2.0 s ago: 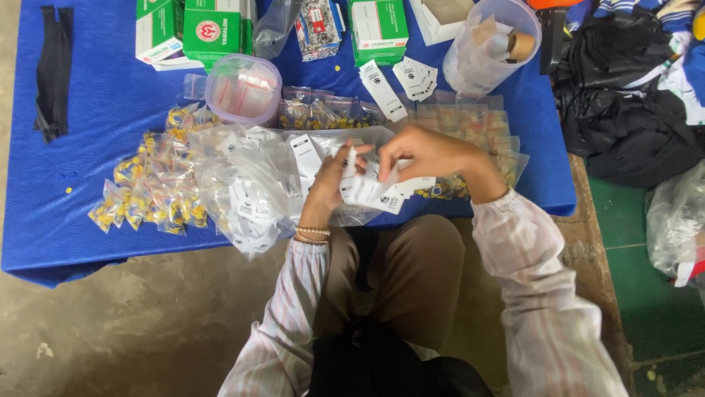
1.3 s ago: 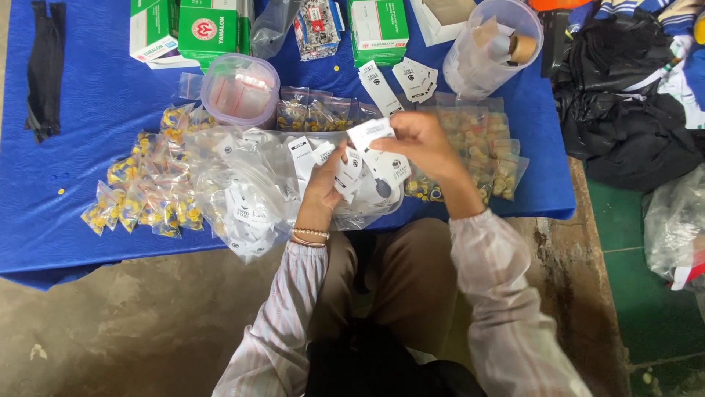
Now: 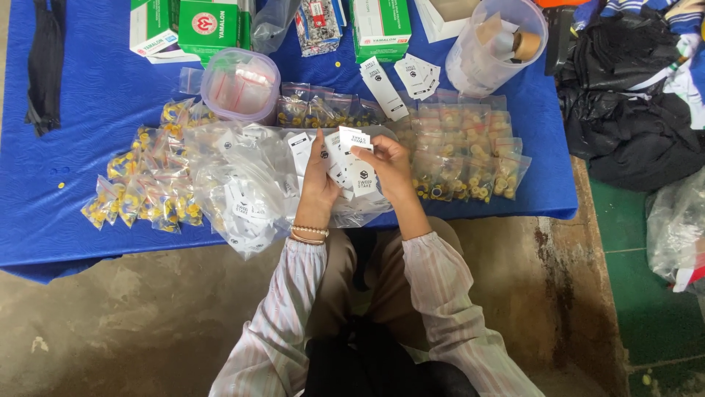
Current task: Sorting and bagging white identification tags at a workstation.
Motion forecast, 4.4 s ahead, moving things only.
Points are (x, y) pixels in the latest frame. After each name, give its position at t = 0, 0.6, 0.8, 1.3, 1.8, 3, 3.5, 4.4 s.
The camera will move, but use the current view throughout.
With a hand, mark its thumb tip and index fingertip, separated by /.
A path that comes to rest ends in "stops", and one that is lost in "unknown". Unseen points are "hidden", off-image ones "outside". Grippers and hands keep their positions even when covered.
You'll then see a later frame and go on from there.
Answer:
stack of white tags: (350, 161) (354, 158) (357, 154) (351, 155) (351, 147) (337, 158) (343, 156) (343, 155)
left hand: (325, 132)/(341, 129) (353, 130)/(337, 142) (356, 134)/(336, 142) (366, 148)/(345, 137) (360, 142)/(343, 134) (348, 160)/(346, 155) (357, 151)/(342, 153) (353, 131)/(337, 142)
right hand: (349, 152)/(358, 148) (359, 144)/(367, 142) (367, 135)/(373, 136) (354, 153)/(363, 143) (379, 135)/(383, 130) (353, 170)/(347, 172) (373, 159)/(356, 132) (369, 151)/(361, 142)

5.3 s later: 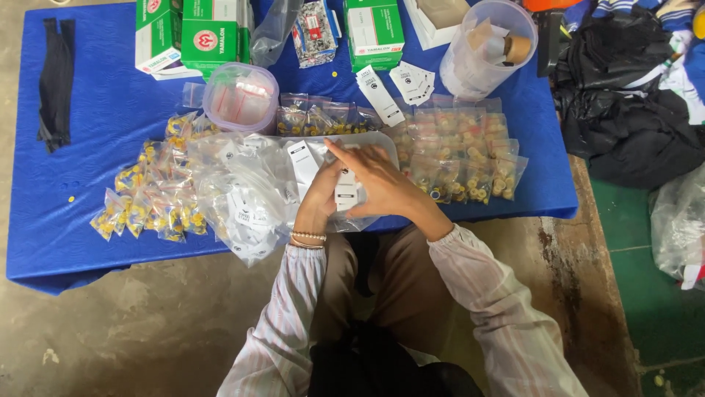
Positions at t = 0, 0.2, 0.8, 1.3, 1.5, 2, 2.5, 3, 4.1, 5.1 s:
stack of white tags: (346, 187) (346, 186) (346, 183) (332, 167) (335, 165) (334, 154) (318, 156) (330, 162) (342, 160) (331, 167)
white printed tag: hidden hidden hidden hidden hidden hidden (379, 165) (394, 167) (355, 149) hidden
left hand: (354, 161)/(352, 146) (354, 159)/(354, 149) (353, 159)/(348, 146) (316, 137)/(314, 117) (314, 138)/(322, 118) (324, 137)/(342, 124) (307, 140)/(324, 126) (328, 147)/(344, 140) (354, 143)/(351, 148) (319, 146)/(317, 130)
right hand: (350, 213)/(329, 142) (347, 212)/(323, 137) (344, 203)/(323, 133) (345, 168)/(343, 170) (339, 166)/(343, 154) (346, 161)/(349, 156) (375, 174)/(387, 166) (392, 162)/(399, 155) (358, 151)/(363, 147) (371, 162)/(375, 156)

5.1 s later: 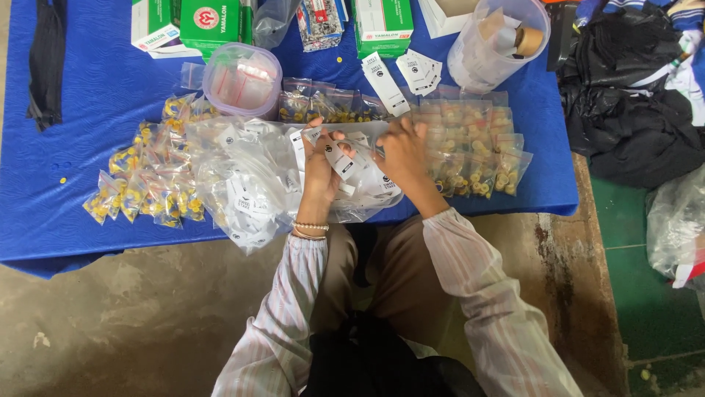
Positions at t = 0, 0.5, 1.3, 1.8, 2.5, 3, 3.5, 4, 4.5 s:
stack of white tags: (334, 157) (330, 155) (340, 153) (349, 157) (355, 155) (345, 151) (350, 152) (355, 162) (350, 153)
small bunch of white tags: hidden (389, 145) (381, 131) (365, 133) (375, 147) (373, 137) (378, 144) (376, 185) (394, 142)
left hand: (323, 135)/(321, 118) (324, 135)/(321, 117) (340, 128)/(353, 124) (363, 142)/(370, 153) (378, 146)/(375, 141) (365, 138)/(365, 148) (370, 142)/(368, 155) (342, 128)/(377, 147) (366, 138)/(376, 146)
right hand: (375, 153)/(379, 147) (389, 146)/(392, 137) (383, 126)/(388, 102) (362, 139)/(354, 104) (365, 147)/(374, 148) (379, 140)/(396, 132) (377, 148)/(372, 123) (361, 181)/(367, 175) (389, 107)/(386, 114)

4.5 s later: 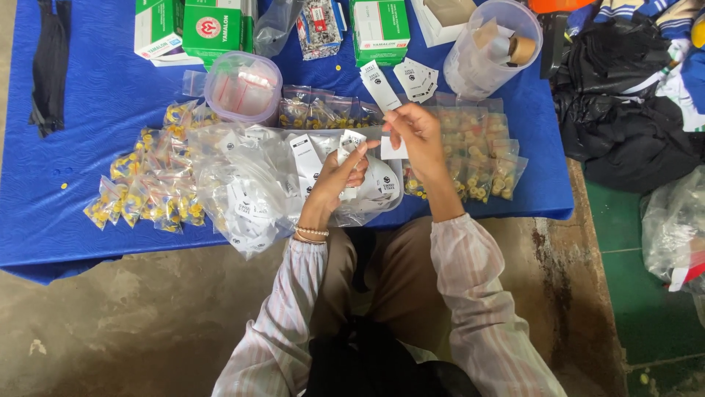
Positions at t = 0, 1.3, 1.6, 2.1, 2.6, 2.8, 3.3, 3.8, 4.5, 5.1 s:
stack of white tags: (350, 158) (339, 151) (346, 149) (342, 157) (351, 164) (346, 157) (328, 151) (324, 152) (327, 151) (345, 154)
small bunch of white tags: (393, 147) (377, 142) (374, 162) (380, 161) hidden hidden hidden hidden hidden hidden
white printed tag: hidden hidden hidden hidden hidden hidden hidden hidden (378, 145) (359, 155)
left hand: (365, 143)/(375, 151) (359, 147)/(357, 153) (358, 150)/(357, 150) (351, 151)/(352, 147) (354, 136)/(359, 141) (344, 135)/(348, 142) (325, 136)/(346, 131) (321, 137)/(342, 132) (338, 134)/(350, 133) (362, 145)/(350, 152)
right hand: (388, 113)/(385, 119) (371, 154)/(374, 146) (380, 152)/(376, 157) (388, 154)/(379, 146) (363, 162)/(353, 151) (367, 165)/(352, 156) (372, 169)/(373, 160) (370, 169)/(374, 174) (389, 141)/(396, 132) (370, 143)/(372, 134)

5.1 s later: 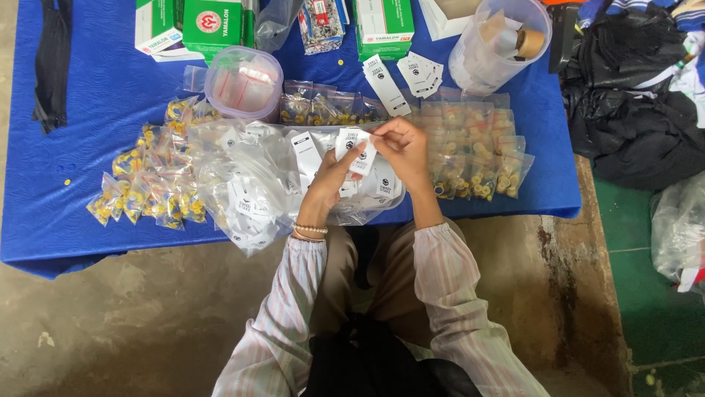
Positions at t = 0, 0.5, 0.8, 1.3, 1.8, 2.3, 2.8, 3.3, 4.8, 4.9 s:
stack of white tags: (347, 151) (342, 148) (329, 141) (300, 151) (317, 152) (328, 151) (326, 150) (319, 153) (350, 145) (352, 149)
white printed tag: (361, 152) (375, 142) hidden hidden hidden hidden hidden hidden hidden hidden
left hand: (364, 142)/(353, 149) (373, 144)/(360, 155) (335, 131)/(354, 120) (287, 132)/(302, 141) (320, 133)/(326, 128) (346, 139)/(343, 150) (332, 138)/(348, 138) (316, 135)/(339, 130) (349, 119)/(368, 111) (337, 118)/(370, 115)
right hand: (372, 139)/(374, 131) (384, 138)/(385, 131) (343, 161)/(347, 155) (345, 196)/(346, 192) (375, 146)/(376, 136) (380, 134)/(380, 127) (384, 131)/(387, 134) (364, 146)/(360, 146) (370, 156)/(374, 152) (372, 152)/(373, 142)

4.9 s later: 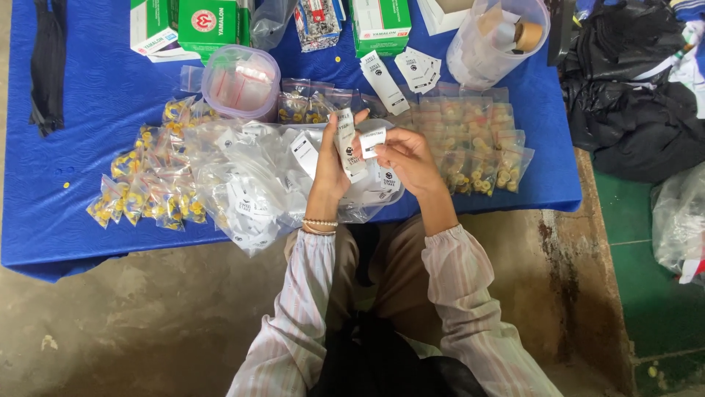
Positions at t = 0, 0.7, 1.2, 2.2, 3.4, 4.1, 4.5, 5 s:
stack of white tags: (349, 146) (335, 135) (328, 137) (341, 144) (351, 150) (311, 139) stops
white printed tag: hidden hidden hidden (385, 153) (354, 144) hidden hidden hidden
left hand: (333, 115)/(367, 111) (340, 125)/(354, 115) (333, 127)/(346, 112) (346, 124)/(367, 129) (334, 118)/(363, 129) (307, 121)/(326, 108) stops
right hand: (370, 148)/(371, 138) (378, 152)/(386, 140) (391, 148)/(397, 142) (386, 151)/(375, 149) (354, 145)/(357, 123) (362, 153)/(352, 130) (377, 176)/(375, 166) (398, 195)/(396, 203)

